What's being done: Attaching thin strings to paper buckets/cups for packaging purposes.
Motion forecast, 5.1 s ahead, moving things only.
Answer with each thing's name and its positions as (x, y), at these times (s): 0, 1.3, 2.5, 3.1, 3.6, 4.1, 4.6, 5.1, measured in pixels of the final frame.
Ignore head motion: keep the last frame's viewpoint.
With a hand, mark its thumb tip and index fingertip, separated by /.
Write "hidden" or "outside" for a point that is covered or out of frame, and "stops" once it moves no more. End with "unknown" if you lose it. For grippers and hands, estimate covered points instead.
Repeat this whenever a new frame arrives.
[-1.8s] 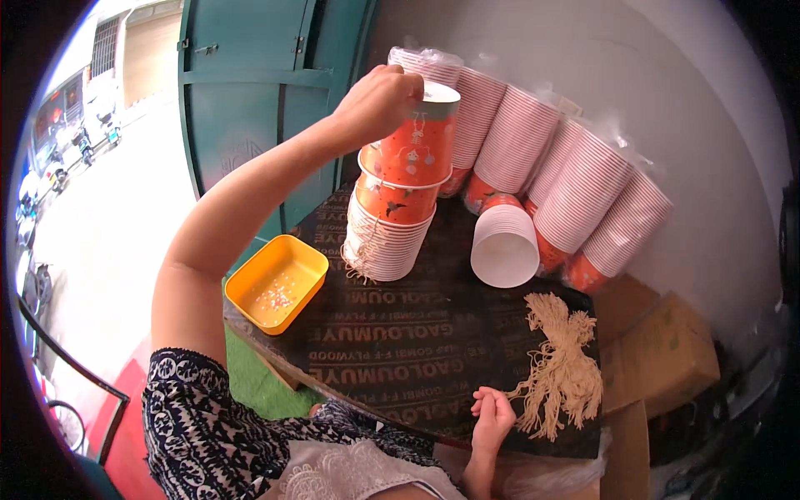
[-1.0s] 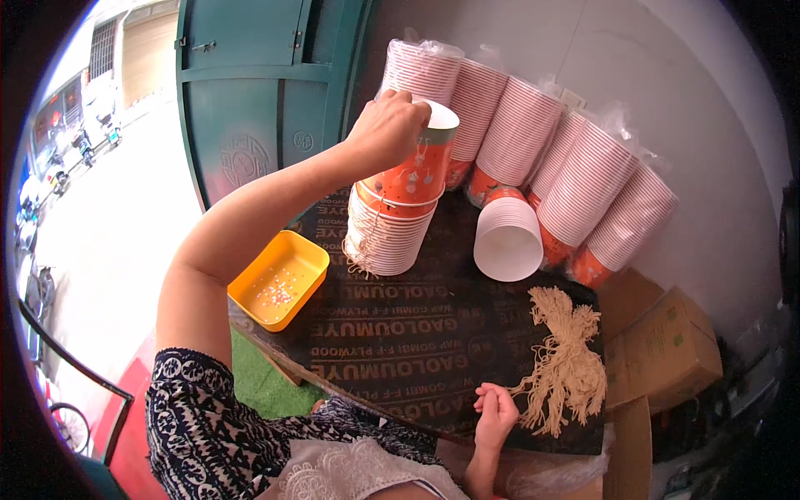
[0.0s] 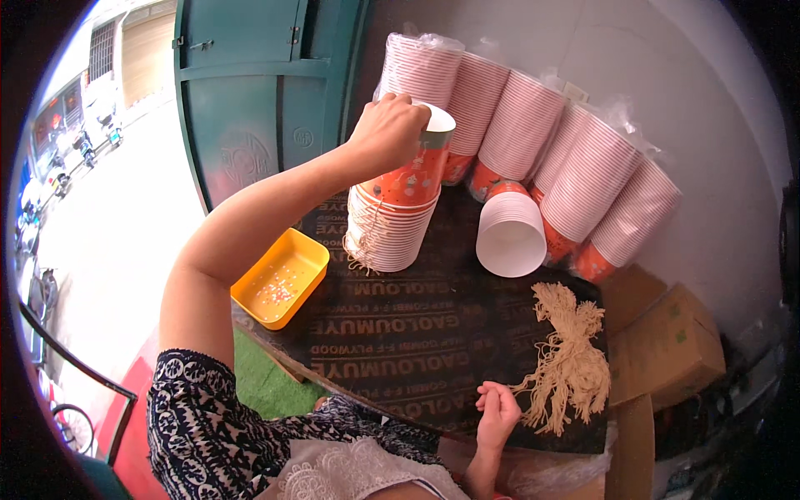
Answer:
orange paper bucket with green base: (510, 241) (505, 240) (496, 264) (440, 332) (431, 317) (428, 314) (412, 306) (412, 306)
left hand: (407, 130)/(414, 128) (477, 244)/(467, 238) (461, 261)/(467, 246) (438, 372)/(472, 309) (435, 363)/(452, 302) (401, 348)/(403, 344) (388, 346)/(391, 336) (378, 350)/(382, 333)
right hand: (492, 389)/(485, 385) (528, 270)/(540, 265) (523, 281)/(520, 280) (485, 305)/(479, 288) (444, 377)/(450, 365) (459, 363)/(471, 345) (550, 405)/(555, 403) (523, 390)/(528, 388)

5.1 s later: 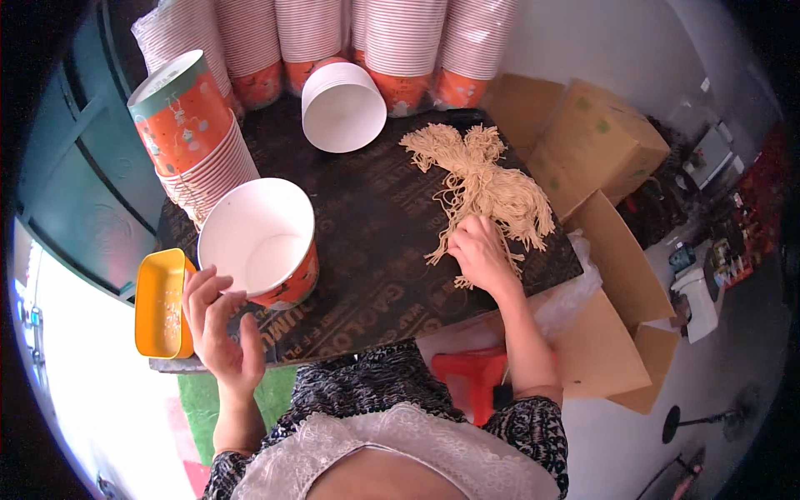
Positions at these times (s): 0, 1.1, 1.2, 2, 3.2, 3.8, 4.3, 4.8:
orange paper bucket with green base: (261, 246) (261, 246) (261, 246) (261, 246) (258, 245) (251, 265) (258, 261) (256, 259)
thin beige string: hidden (384, 298) (383, 297) (385, 288) (377, 283) (381, 274) (395, 236) (398, 231)
left hand: (249, 316)/(239, 297) (312, 334)/(305, 322) (311, 332)/(305, 327) (251, 322)/(250, 330) (288, 280)/(288, 281) (300, 277)/(303, 280) (311, 270)/(308, 269) (307, 264)/(304, 264)
right hand: (451, 252)/(456, 247) (332, 329)/(335, 332) (331, 331)/(333, 333) (314, 293)/(325, 303) (305, 271)/(311, 276) (313, 282)/(314, 281) (319, 256)/(311, 257) (322, 253)/(314, 236)

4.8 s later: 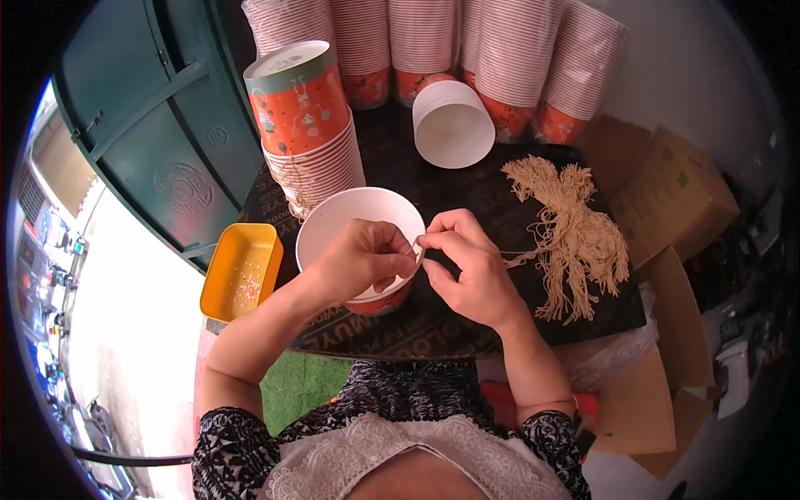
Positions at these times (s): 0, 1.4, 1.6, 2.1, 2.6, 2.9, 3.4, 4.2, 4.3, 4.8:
thin beige string: (504, 252) (416, 242) (420, 243) (426, 238) (424, 241) (421, 242) (420, 258) (424, 249) (420, 256) (415, 255)
left hand: (411, 267)/(407, 266) (404, 258)/(395, 250) (408, 260)/(399, 252) (396, 258)/(392, 249) (401, 258)/(397, 249) (400, 256)/(398, 248) (389, 240)/(384, 241) (390, 245)/(389, 239) (391, 253)/(390, 246) (402, 275)/(400, 268)
right hand: (429, 259)/(427, 242) (426, 251)/(415, 234) (425, 251)/(409, 231) (423, 260)/(430, 255) (420, 261)/(419, 244) (419, 260)/(424, 254) (424, 279)/(426, 272) (423, 263)/(427, 258) (425, 259)/(429, 257) (417, 254)/(419, 253)

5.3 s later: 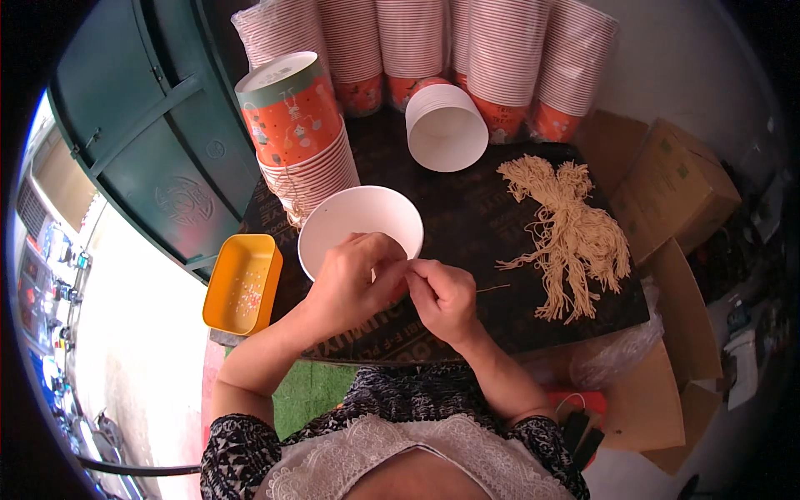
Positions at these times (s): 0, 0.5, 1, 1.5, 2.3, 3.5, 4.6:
orange paper bucket with green base: (362, 246) (362, 246) (362, 246) (374, 246) (395, 251) (373, 242) (373, 242)
thin beige string: (411, 264) (408, 262) (426, 273) (454, 273) (498, 209) (459, 241) (428, 230)
left hand: (398, 269)/(395, 263) (392, 263)/(393, 254) (398, 276)/(397, 269) (383, 279)/(383, 282) (322, 249)/(347, 234) (428, 322)/(423, 319) (381, 310)/(381, 309)
right hand: (409, 271)/(408, 264) (415, 264)/(406, 268) (438, 263)/(431, 253) (473, 260)/(469, 245) (511, 193)/(503, 184) (476, 249)/(464, 238) (429, 275)/(433, 279)

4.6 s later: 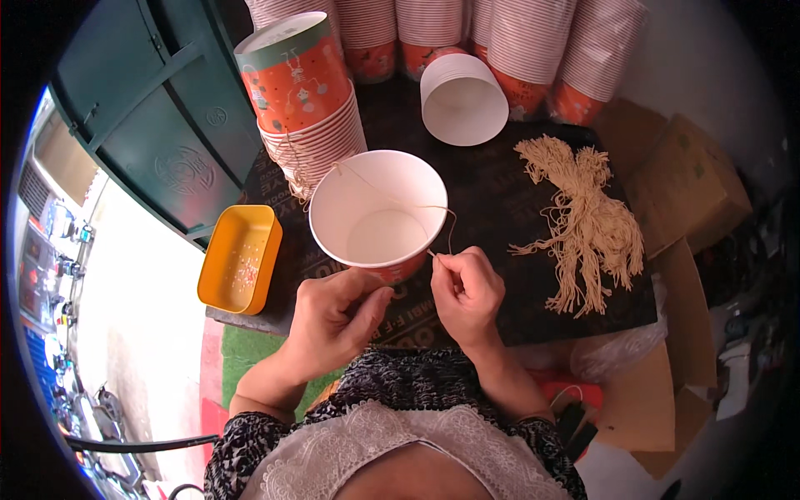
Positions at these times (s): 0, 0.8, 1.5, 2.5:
left hand: (384, 295)/(385, 294) (394, 228)/(411, 209) (400, 238)/(400, 237) (420, 237)/(426, 232)
right hand: (438, 257)/(443, 262) (428, 256)/(436, 256) (434, 261)/(439, 250) (450, 225)/(442, 220)

